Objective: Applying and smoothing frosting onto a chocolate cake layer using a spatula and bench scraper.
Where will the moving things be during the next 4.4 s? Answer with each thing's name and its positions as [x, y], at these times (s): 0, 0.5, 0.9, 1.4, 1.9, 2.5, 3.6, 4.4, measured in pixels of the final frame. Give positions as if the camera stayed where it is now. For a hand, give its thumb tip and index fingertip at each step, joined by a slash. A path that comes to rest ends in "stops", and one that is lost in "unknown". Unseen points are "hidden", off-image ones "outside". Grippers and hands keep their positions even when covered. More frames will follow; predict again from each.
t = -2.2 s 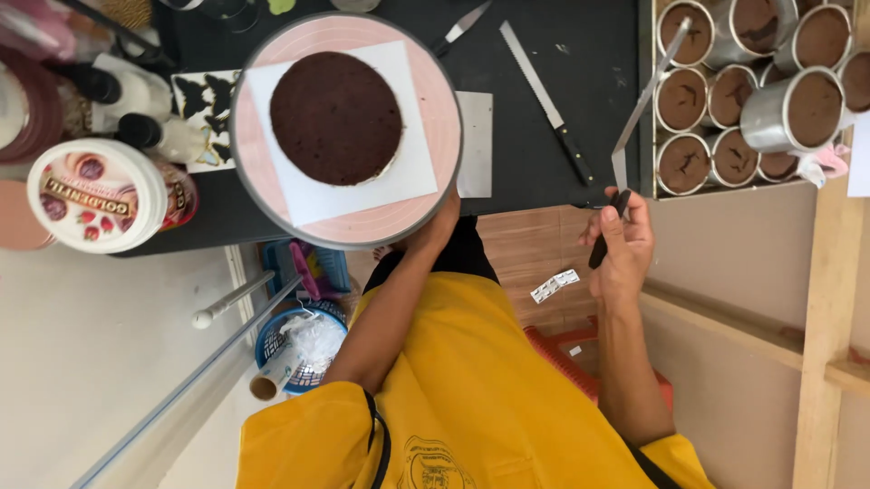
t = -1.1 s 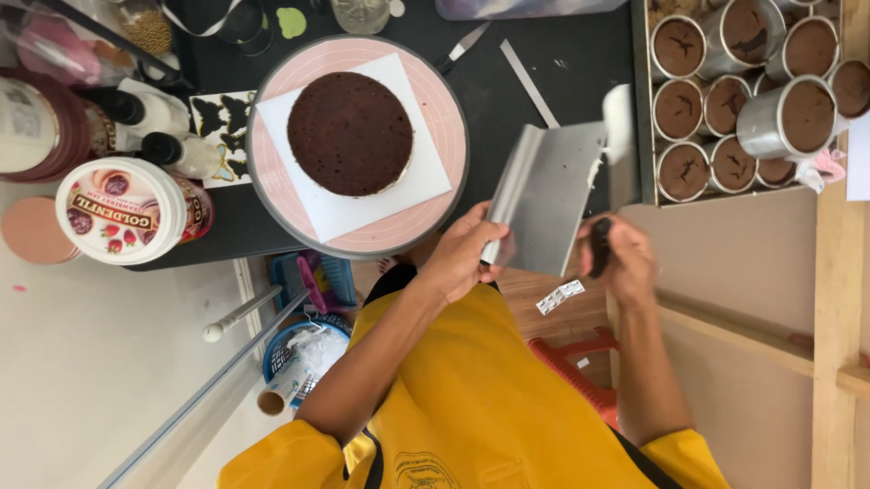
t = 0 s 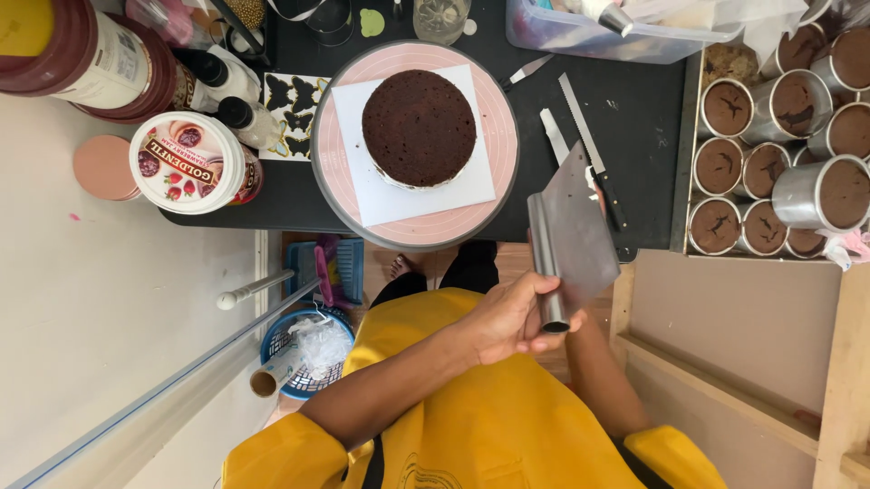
metal bench scraper: [572, 238] [570, 199] [546, 130] [516, 137] [515, 159] [505, 186] [499, 187] [492, 190]
left hand: [557, 272]/[564, 290] [499, 278]/[509, 303] [327, 226]/[336, 222] [322, 203]/[334, 201] [344, 221]/[353, 225] [351, 229]/[359, 232] [381, 239]/[386, 253] [377, 239]/[385, 249]
right hand: [558, 198]/[595, 185] [540, 227]/[563, 216] [529, 181]/[544, 167] [507, 180]/[520, 171] [508, 202]/[516, 198] [493, 227]/[498, 227] [476, 232]/[493, 213] [464, 233]/[485, 220]

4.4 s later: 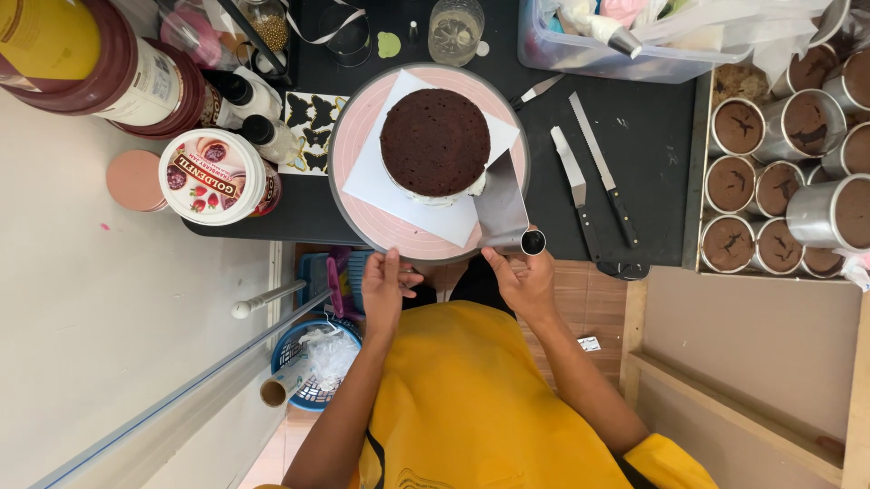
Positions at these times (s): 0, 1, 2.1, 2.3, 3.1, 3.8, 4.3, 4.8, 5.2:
metal bench scraper: [504, 206] [496, 213] [505, 210] [503, 214] [503, 215] [491, 208] [485, 218] [482, 218] [485, 226]
left hand: [391, 252]/[398, 262] [392, 256]/[399, 266] [401, 261]/[403, 263] [401, 260]/[405, 263] [391, 258]/[399, 263] [390, 259]/[397, 264] [399, 262]/[407, 267] [389, 259]/[394, 261] [406, 265]/[416, 270]
right hand: [476, 248]/[497, 236] [473, 252]/[494, 229] [480, 254]/[498, 233] [476, 256]/[497, 232] [471, 253]/[493, 232] [459, 247]/[486, 225] [455, 255]/[482, 229] [450, 256]/[476, 226] [450, 268]/[480, 231]

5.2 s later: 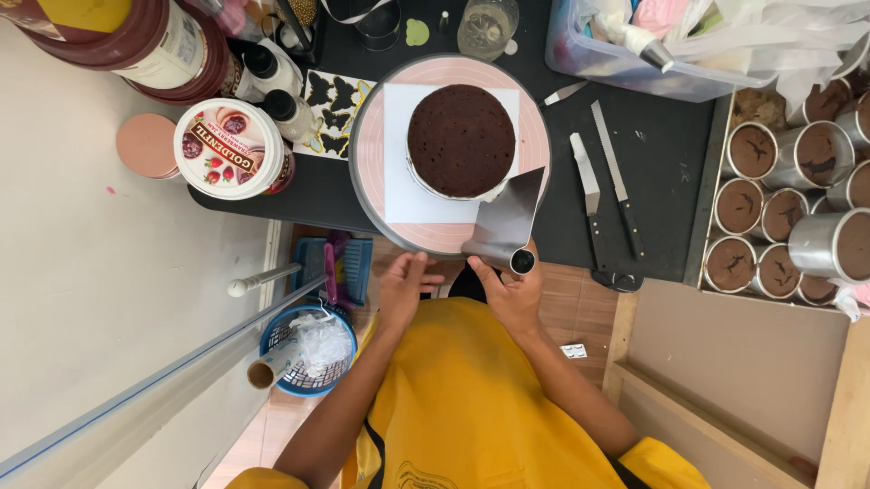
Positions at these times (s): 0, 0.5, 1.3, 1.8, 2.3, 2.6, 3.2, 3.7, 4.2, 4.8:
black-handled offset spatula: [591, 194] [591, 194] [587, 200] [586, 213] [517, 246] [527, 228] [530, 224] [537, 231] [517, 247] [517, 229]
metal bench scraper: [506, 221] [488, 269] [390, 270] [417, 269] [419, 277] [415, 274] [406, 269] [418, 275] stops
left hand: [418, 254]/[426, 261] [443, 303]/[446, 310] [330, 248]/[359, 230] [362, 239]/[385, 231] [377, 246]/[388, 239] [374, 244]/[385, 238] [361, 237]/[372, 235] [378, 237]/[387, 233] [391, 237]/[393, 223] [379, 243]/[393, 242]
right hand: [466, 260]/[501, 226] [448, 309]/[470, 299] [574, 241]/[598, 224] [589, 260]/[593, 243] [545, 270]/[544, 249] [552, 255]/[548, 242] [552, 249]/[551, 237] [567, 260]/[562, 245] [546, 268]/[546, 251] [547, 255]/[545, 241]

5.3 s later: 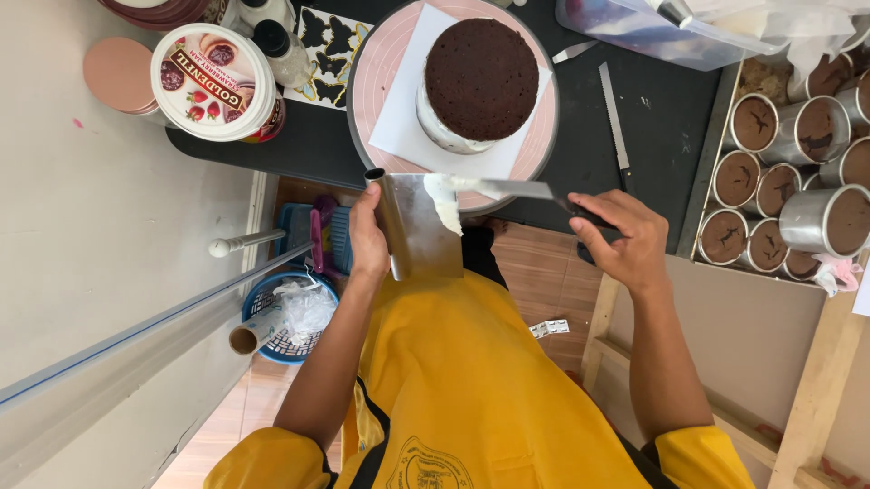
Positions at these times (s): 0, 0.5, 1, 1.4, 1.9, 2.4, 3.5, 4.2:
black-handled offset spatula: [541, 192] [529, 187] [528, 166] [541, 177] [548, 157] [565, 164] [554, 179] [571, 139]
metal bench scraper: [419, 224] [427, 233] [423, 229] [419, 224] [403, 214] [414, 219] [441, 233] [443, 234]
left hand: [378, 183]/[383, 181] [398, 196]/[404, 179] [392, 194]/[395, 178] [389, 176]/[382, 172] [352, 187]/[349, 182] [376, 180]/[368, 175] [413, 199]/[424, 187] [415, 200]/[422, 186]
right hand: [573, 213]/[569, 197] [558, 218]/[558, 200] [557, 195]/[557, 180] [571, 203]/[572, 188] [576, 177]/[575, 170] [593, 186]/[593, 175] [578, 207]/[579, 189] [596, 173]/[591, 165]

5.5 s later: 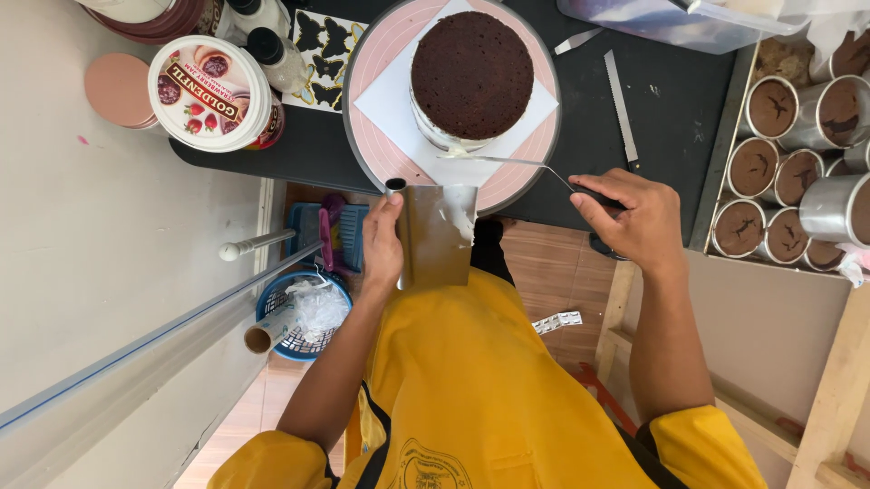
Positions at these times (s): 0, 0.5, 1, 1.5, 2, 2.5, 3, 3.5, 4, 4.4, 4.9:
black-handled offset spatula: [542, 166] [548, 142] [553, 151] [563, 167] [537, 229] [549, 174] [562, 146] [547, 155] [562, 122] [542, 196] [580, 186]
metal bench scraper: [435, 235] [447, 236] [442, 234] [428, 227] [423, 225] [424, 231] [436, 233] [442, 238] [452, 242] [437, 228] [432, 230]
left hand: [399, 198]/[405, 187] [415, 199]/[421, 187] [404, 200]/[420, 194] [383, 191]/[406, 191] [383, 182]/[385, 176] [395, 187]/[398, 178] [400, 196]/[408, 186] [398, 205]/[419, 194] [409, 208]/[428, 198] [386, 168]/[396, 178] [371, 167]/[395, 198]
right hand: [574, 196]/[573, 185] [582, 176]/[577, 169] [598, 180]/[599, 169] [600, 201]/[597, 182] [572, 240]/[575, 218] [579, 202]/[585, 182] [600, 174]/[598, 163] [587, 160]/[599, 147] [593, 144]/[611, 127] [574, 212]/[570, 205] [612, 207]/[608, 194]

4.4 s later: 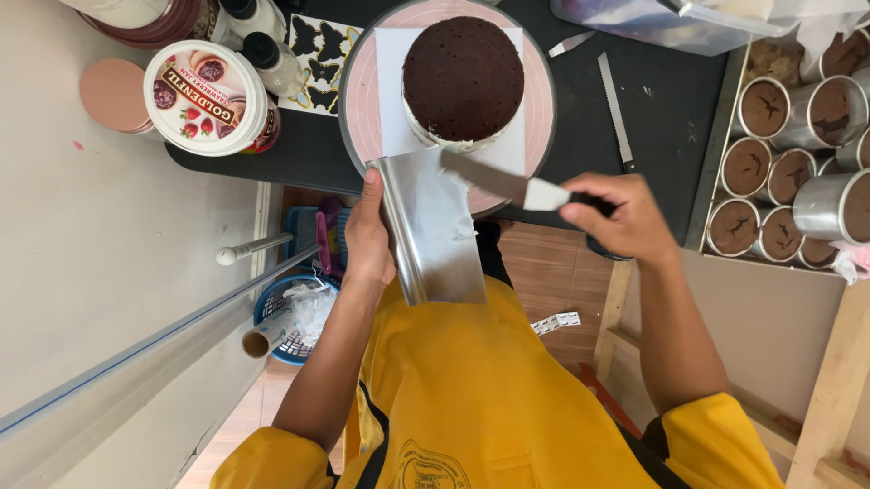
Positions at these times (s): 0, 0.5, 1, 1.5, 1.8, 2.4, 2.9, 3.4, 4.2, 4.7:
black-handled offset spatula: [533, 193] [571, 183] [514, 198] [640, 155] [581, 169] [590, 148] [600, 96] stops
metal bench scraper: [430, 227] [424, 228] [447, 238] [381, 226] [371, 216] [428, 210] [683, 206] [593, 148] [547, 136] [536, 148]
left hand: [378, 167]/[389, 178] [362, 166]/[388, 197] [397, 170]/[418, 196] [308, 166]/[354, 179] [277, 179]/[326, 174] [333, 183]/[373, 161] [570, 189]/[590, 170] [340, 158]/[323, 149] [353, 164]/[351, 156] [371, 187]/[384, 199]
right hand: [565, 209]/[561, 202] [603, 203]/[599, 191] [527, 222]/[540, 200] [617, 193]/[633, 175] [577, 198]/[595, 186] [578, 184]/[596, 166] [601, 268]/[627, 232] [563, 191]/[587, 185] [529, 179]/[555, 155] [521, 191]/[543, 170]

